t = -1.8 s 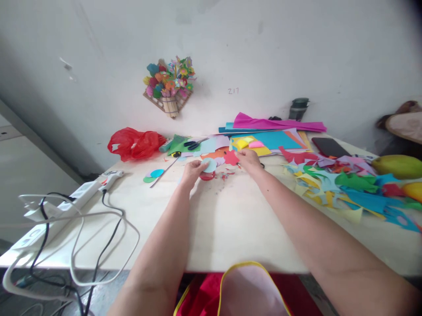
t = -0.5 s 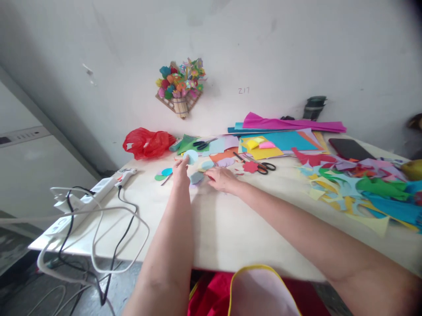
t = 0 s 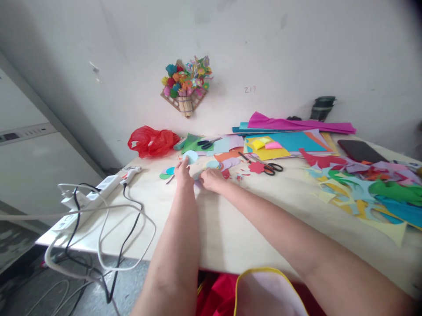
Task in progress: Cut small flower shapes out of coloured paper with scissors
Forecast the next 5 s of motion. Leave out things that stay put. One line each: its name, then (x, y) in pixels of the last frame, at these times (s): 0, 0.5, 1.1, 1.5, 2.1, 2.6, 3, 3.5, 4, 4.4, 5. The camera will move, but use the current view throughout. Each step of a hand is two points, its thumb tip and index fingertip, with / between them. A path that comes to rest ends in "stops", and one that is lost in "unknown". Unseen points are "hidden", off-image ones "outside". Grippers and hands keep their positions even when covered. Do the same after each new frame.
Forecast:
light blue paper circle: (191, 157) (190, 156) (197, 157) (212, 158) (223, 164) (224, 167) stops
light blue paper cutout: (212, 164) (212, 164) (209, 164) (227, 158) hidden hidden hidden hidden hidden hidden hidden
left hand: (187, 153)/(184, 163) (187, 154)/(183, 164) (196, 152)/(193, 159) (213, 156)/(209, 163) (221, 158)/(224, 165) (228, 165)/(225, 170) (229, 165)/(226, 171) (228, 165)/(226, 169) (228, 165)/(226, 169) (229, 166)/(226, 170) (224, 165)/(223, 169)

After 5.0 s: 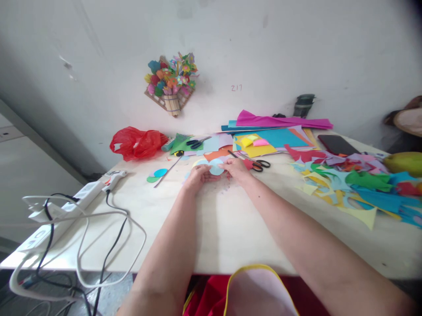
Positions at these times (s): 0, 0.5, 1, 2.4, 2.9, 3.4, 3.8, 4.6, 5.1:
light blue paper circle: (216, 168) (216, 168) (216, 168) (208, 161) (205, 160) (199, 157) stops
black-handled scissors: (256, 163) (256, 163) (256, 163) (253, 159) (244, 158) (224, 172) (217, 172) stops
left hand: (214, 165)/(213, 169) (220, 169)/(216, 171) (220, 168)/(216, 171) (211, 159)/(208, 164) (208, 157)/(204, 162) (201, 155)/(197, 161) stops
right hand: (215, 165)/(223, 168) (213, 165)/(223, 170) (214, 166)/(223, 169) (259, 162)/(258, 159) (238, 159)/(239, 159) (212, 172)/(221, 175) (206, 169)/(213, 176) stops

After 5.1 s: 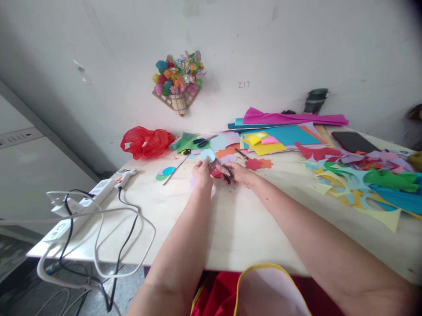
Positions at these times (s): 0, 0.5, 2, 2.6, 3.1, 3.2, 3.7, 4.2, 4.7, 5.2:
black-handled scissors: (224, 170) (224, 170) (225, 169) (225, 169) (224, 169) (224, 169) (224, 169) (225, 169) (227, 170) (236, 156)
right hand: (213, 167)/(220, 175) (212, 168)/(220, 174) (214, 170)/(221, 173) (214, 171)/(222, 173) (214, 171)/(220, 173) (214, 171)/(221, 173) (212, 170)/(221, 173) (213, 170)/(221, 173) (214, 172)/(223, 175) (222, 160)/(230, 156)

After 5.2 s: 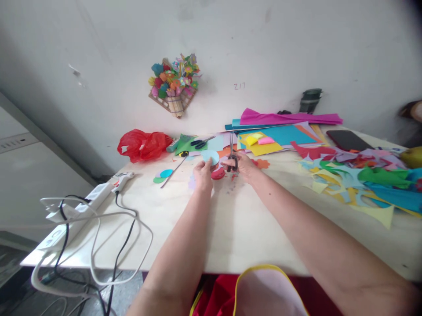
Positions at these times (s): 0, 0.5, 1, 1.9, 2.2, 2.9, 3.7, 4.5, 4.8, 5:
light blue paper circle: (210, 158) (220, 159) (221, 159) (223, 165) (219, 165) (218, 167) (217, 167) stops
black-handled scissors: (233, 157) (233, 156) (236, 152) (234, 156) (233, 161) (236, 166) stops
left hand: (214, 155)/(211, 160) (223, 158)/(219, 164) (226, 161)/(222, 162) (226, 163)/(221, 166) (223, 161)/(217, 165) (221, 162)/(217, 164) (219, 165)/(216, 166) stops
right hand: (219, 161)/(228, 157) (221, 158)/(228, 154) (223, 156)/(229, 150) (224, 165)/(226, 156) (225, 168)/(228, 165) (230, 173)/(233, 173) (230, 175)/(233, 175) (231, 171)/(232, 176) (232, 173)/(233, 177) (231, 172)/(232, 173)

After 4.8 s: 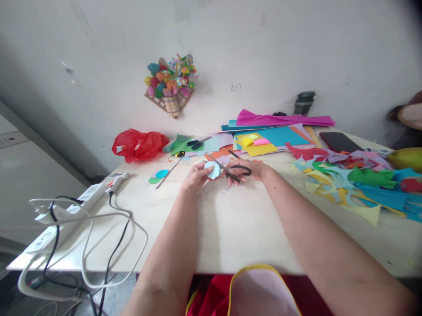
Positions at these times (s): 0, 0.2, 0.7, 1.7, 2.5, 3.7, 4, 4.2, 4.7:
black-handled scissors: (229, 170) (230, 169) (227, 158) (225, 157) (228, 156) (228, 156) (228, 156) (229, 156) (232, 166)
right hand: (227, 174)/(228, 177) (225, 172)/(228, 174) (218, 167)/(221, 161) (214, 157)/(220, 154) (216, 155)/(223, 153) (216, 160)/(223, 154) (216, 159)/(222, 154) (217, 159)/(223, 154) (222, 169)/(231, 171)

